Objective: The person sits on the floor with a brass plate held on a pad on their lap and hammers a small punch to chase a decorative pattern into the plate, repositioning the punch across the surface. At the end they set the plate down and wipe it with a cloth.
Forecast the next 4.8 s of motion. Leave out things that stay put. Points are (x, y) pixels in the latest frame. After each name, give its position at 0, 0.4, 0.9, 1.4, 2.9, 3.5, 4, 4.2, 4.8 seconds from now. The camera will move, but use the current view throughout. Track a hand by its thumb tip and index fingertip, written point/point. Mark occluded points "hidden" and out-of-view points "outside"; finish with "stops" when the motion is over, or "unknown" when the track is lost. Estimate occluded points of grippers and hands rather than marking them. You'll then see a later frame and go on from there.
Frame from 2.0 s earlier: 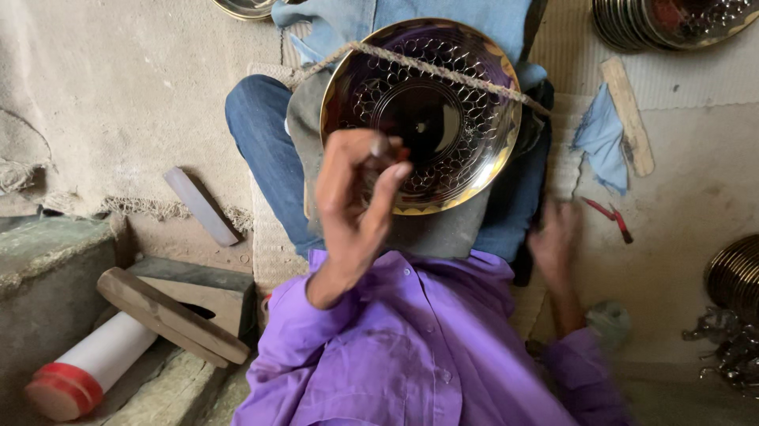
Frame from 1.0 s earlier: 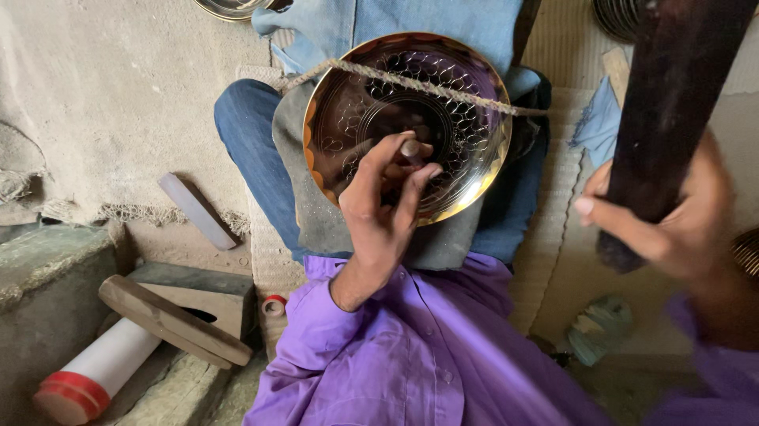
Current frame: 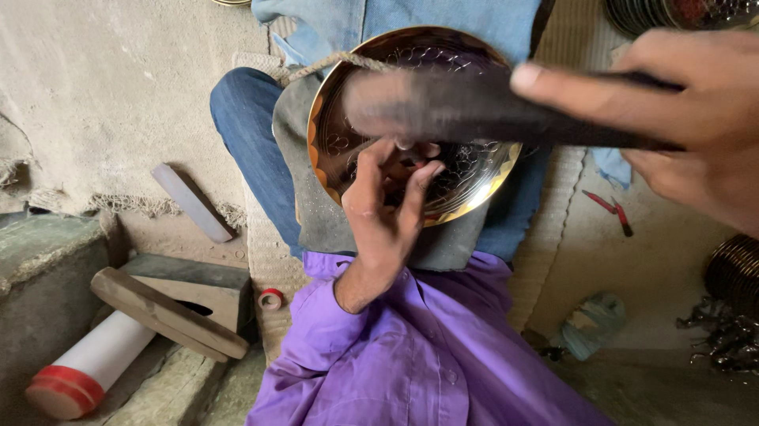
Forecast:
small metal punch with red tape: (407, 150) (415, 162) (434, 148) (430, 148) (434, 145) (486, 178) (493, 219) (491, 212) (406, 158)
dark wooden mallet stick: (504, 109) (526, 120) (642, 79) (567, 104) (680, 82) (578, 178) (590, 243) (556, 228) (521, 123)
left hand: (429, 164)/(403, 138) (437, 164)/(402, 146) (445, 165)/(431, 127) (438, 166)/(428, 130) (444, 167)/(432, 127) (456, 184)/(508, 153) (456, 213)/(529, 213) (450, 200)/(523, 198) (428, 172)/(400, 141)
right hand: (613, 137)/(533, 88) (634, 128)/(533, 97) (660, 159)/(617, 84) (598, 168)/(620, 79) (640, 158)/(651, 87) (595, 236)/(644, 173) (567, 245)/(616, 237) (563, 242)/(608, 228) (618, 164)/(588, 110)

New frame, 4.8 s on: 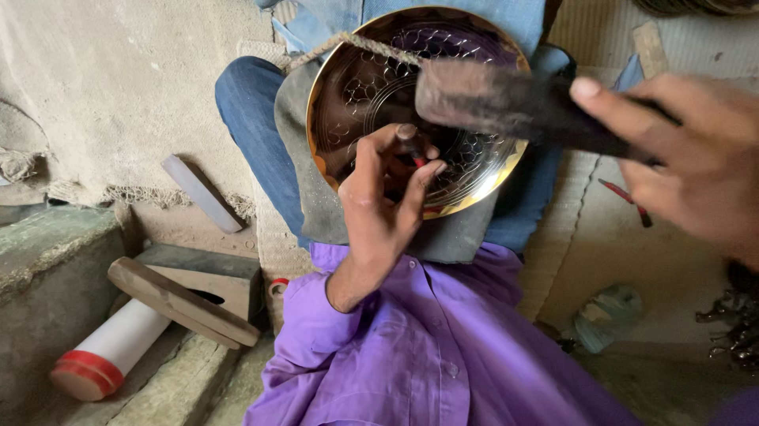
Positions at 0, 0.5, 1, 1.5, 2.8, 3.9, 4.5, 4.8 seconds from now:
small metal punch with red tape: (413, 148) (426, 143) (465, 149) (500, 180) (453, 146) (420, 143) (433, 145) (459, 153)
dark wooden mallet stick: (534, 109) (540, 72) (560, 129) (627, 183) (611, 90) (536, 91) (556, 110) (563, 133)
left hand: (436, 162)/(406, 130) (442, 163)/(419, 128) (467, 173)/(468, 119) (478, 196)/(521, 156) (452, 171)/(452, 124) (435, 168)/(411, 128) (445, 172)/(431, 129) (453, 179)/(463, 130)
right hand: (638, 151)/(606, 95) (639, 142)/(575, 59) (629, 191)/(632, 86) (603, 247)/(643, 189) (604, 179)/(617, 90) (640, 141)/(566, 68) (633, 175)/(633, 117) (613, 200)/(594, 112)

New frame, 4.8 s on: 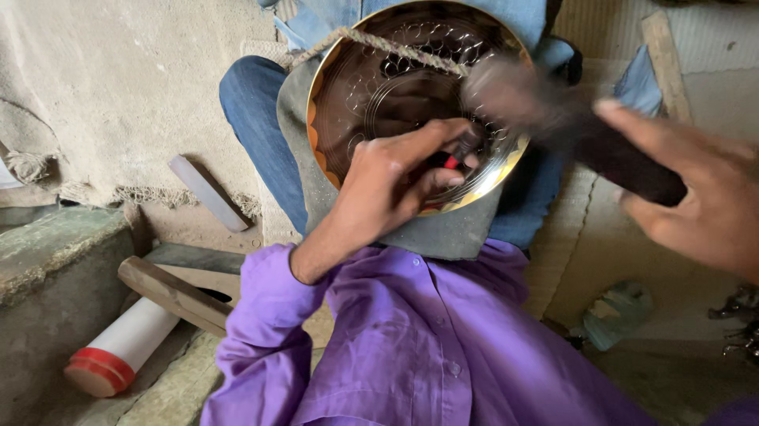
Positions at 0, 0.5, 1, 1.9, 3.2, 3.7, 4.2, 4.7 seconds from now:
small metal punch with red tape: (463, 149) (493, 197) (483, 163) (464, 154) (472, 167) (481, 206) (479, 193) (469, 170)
dark wooden mallet stick: (569, 128) (617, 212) (581, 192) (588, 120) (558, 170) (587, 224) (651, 250) (571, 180)
left hand: (457, 175)/(466, 126) (459, 209)/(512, 185) (461, 189)/(498, 139) (452, 177)/(470, 127) (433, 186)/(489, 139) (453, 218)/(509, 200) (448, 207)/(503, 181) (442, 193)/(487, 147)
right hand: (621, 195)/(601, 106) (570, 245)/(631, 205) (576, 238)/(637, 202) (598, 199)/(616, 121) (589, 232)/(611, 158) (533, 250)/(589, 218) (571, 246)/(653, 233) (557, 229)/(613, 165)

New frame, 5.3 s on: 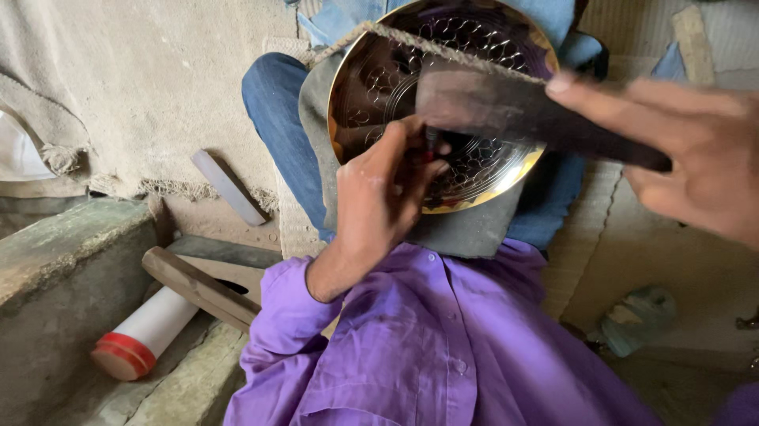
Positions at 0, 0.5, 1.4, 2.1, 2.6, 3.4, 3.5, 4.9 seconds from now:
small metal punch with red tape: (431, 141) (486, 167) (490, 199) (476, 163) (412, 130) (476, 171) (478, 185) (452, 136)
dark wooden mallet stick: (540, 118) (614, 156) (665, 263) (588, 164) (520, 99) (563, 182) (545, 198) (588, 129)
left hand: (435, 163)/(425, 122) (461, 186)/(503, 151) (460, 215)/(519, 192) (447, 182)/(496, 136) (420, 158)/(411, 116) (437, 189)/(501, 149) (449, 203)/(510, 165) (428, 160)/(457, 115)
right hand: (626, 163)/(583, 74) (591, 229)/(626, 171) (577, 253)/(697, 252) (573, 224)/(617, 162) (594, 150)/(563, 58) (559, 237)/(593, 191) (544, 239)/(579, 212) (588, 206)/(609, 129)

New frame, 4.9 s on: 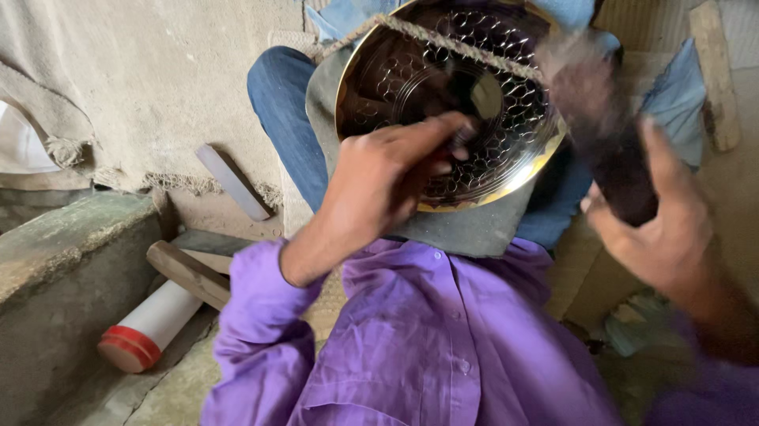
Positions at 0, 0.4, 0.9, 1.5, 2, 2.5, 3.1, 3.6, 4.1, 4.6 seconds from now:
small metal punch with red tape: (460, 134) (393, 134) (439, 140) (437, 141) (440, 140) (441, 142) (409, 115) (482, 159) (486, 192) (481, 169)
dark wooden mallet stick: (599, 128) (538, 67) (587, 77) (712, 65) (553, 71) (560, 74) (704, 97) (661, 190) (650, 293) (577, 187)
left hand: (435, 158)/(466, 113) (413, 155)/(391, 119) (458, 163)/(434, 117) (453, 163)/(430, 124) (459, 161)/(431, 124) (455, 161)/(434, 125) (429, 139)/(410, 97) (453, 175)/(502, 138) (457, 195)/(516, 187) (434, 177)/(507, 150)
right hand: (596, 206)/(621, 128) (617, 147)/(557, 50) (633, 133)/(642, 34) (636, 139)/(649, 116) (654, 134)/(574, 64) (660, 138)/(585, 57) (624, 175)/(720, 88) (555, 233)/(608, 217) (574, 266)/(669, 271) (553, 240)/(601, 203)

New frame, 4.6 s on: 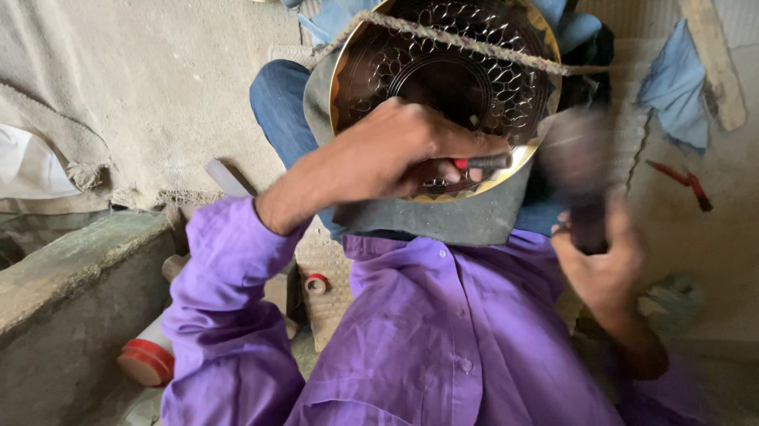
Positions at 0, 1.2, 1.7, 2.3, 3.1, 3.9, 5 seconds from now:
small metal punch with red tape: (480, 162) (386, 134) (386, 123) (365, 128) (400, 118) (459, 132) (465, 126)
dark wooden mallet stick: (581, 178) (513, 103) (550, 56) (488, 80) (627, 52) (569, 109) (592, 118)
left hand: (435, 174)/(505, 142) (410, 146)/(381, 108) (403, 143)/(383, 113) (397, 138)/(358, 117) (417, 137)/(393, 100) (440, 150)/(464, 109) (435, 146)/(478, 91)
right hand: (561, 233)/(608, 192) (619, 133)/(544, 62) (600, 138)/(580, 84) (619, 109)/(545, 55) (616, 98)/(615, 36) (602, 169)/(622, 95) (583, 187)/(635, 117)

